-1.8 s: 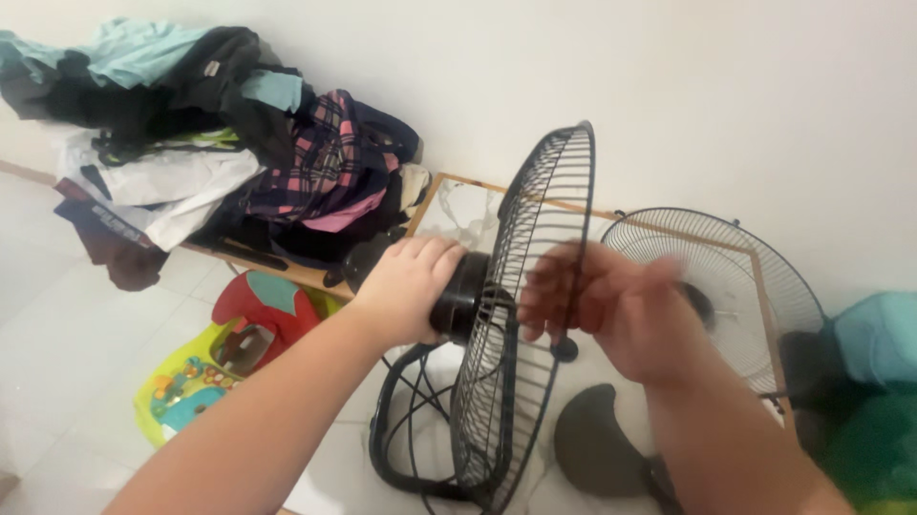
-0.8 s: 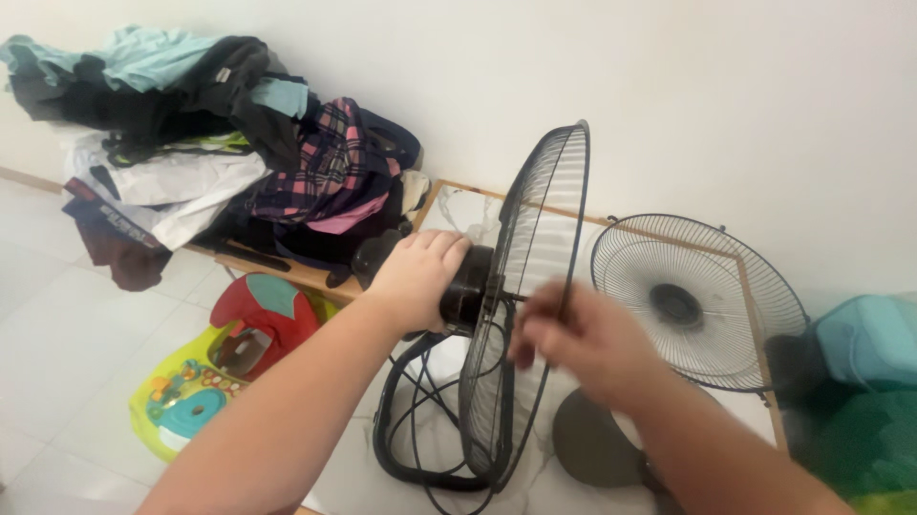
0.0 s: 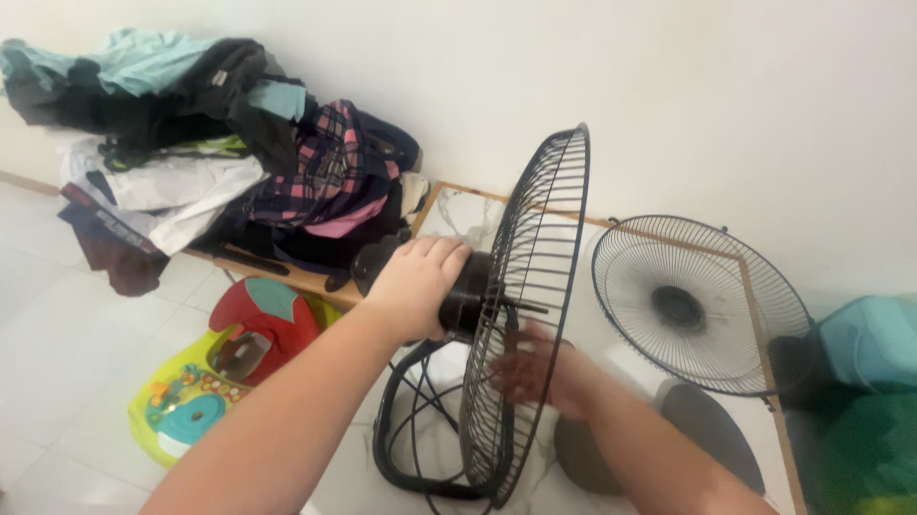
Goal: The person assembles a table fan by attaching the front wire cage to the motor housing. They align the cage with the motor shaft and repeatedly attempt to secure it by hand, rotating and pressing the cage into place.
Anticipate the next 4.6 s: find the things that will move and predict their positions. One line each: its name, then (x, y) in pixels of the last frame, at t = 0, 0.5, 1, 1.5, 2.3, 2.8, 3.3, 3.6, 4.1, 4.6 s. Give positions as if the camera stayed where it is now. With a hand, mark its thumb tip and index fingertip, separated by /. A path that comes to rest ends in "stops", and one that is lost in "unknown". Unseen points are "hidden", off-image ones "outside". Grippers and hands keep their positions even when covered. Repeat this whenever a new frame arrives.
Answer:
right hand: (531, 325)/(504, 344) (501, 326)/(504, 303) (499, 325)/(501, 274) (503, 302)/(502, 288) (495, 312)/(497, 283) (497, 311)/(495, 289) (505, 320)/(516, 274) (499, 315)/(505, 283) (503, 328)/(506, 288) (503, 333)/(506, 286)

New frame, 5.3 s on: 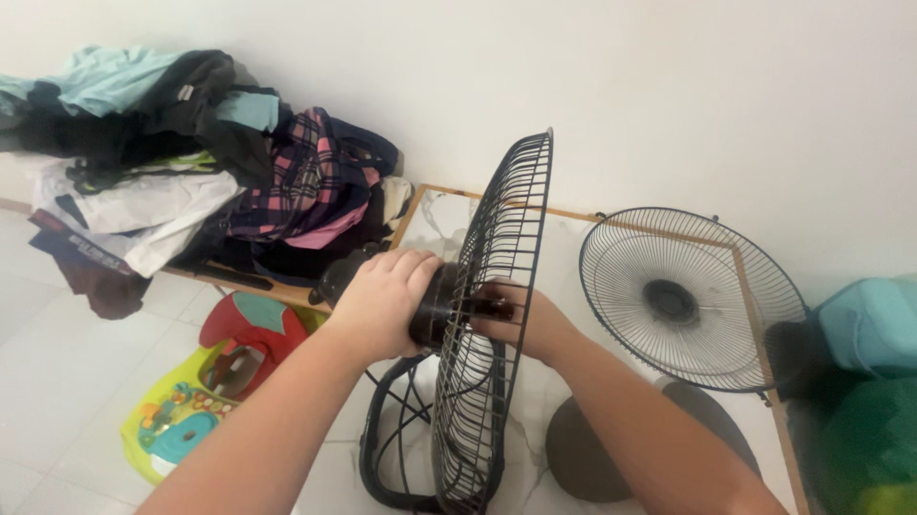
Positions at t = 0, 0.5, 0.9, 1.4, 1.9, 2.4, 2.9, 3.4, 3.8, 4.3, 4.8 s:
black wire rear fan cage: (491, 319) (489, 315) (489, 315) (477, 308) (489, 304) (493, 308) (503, 307) (503, 304) (496, 303) (493, 307) (489, 306)
black plastic lock nut: (496, 308) (569, 337) (584, 373) stops
right hand: (471, 327)/(471, 298) (557, 344)/(563, 332) (563, 377)/(583, 350) (446, 356)/(464, 292) (457, 341)/(467, 287) (454, 334)/(452, 315) (452, 334)/(456, 308) (456, 350)/(485, 278) (454, 358)/(481, 280) (460, 327)/(466, 299) (453, 352)/(463, 291)

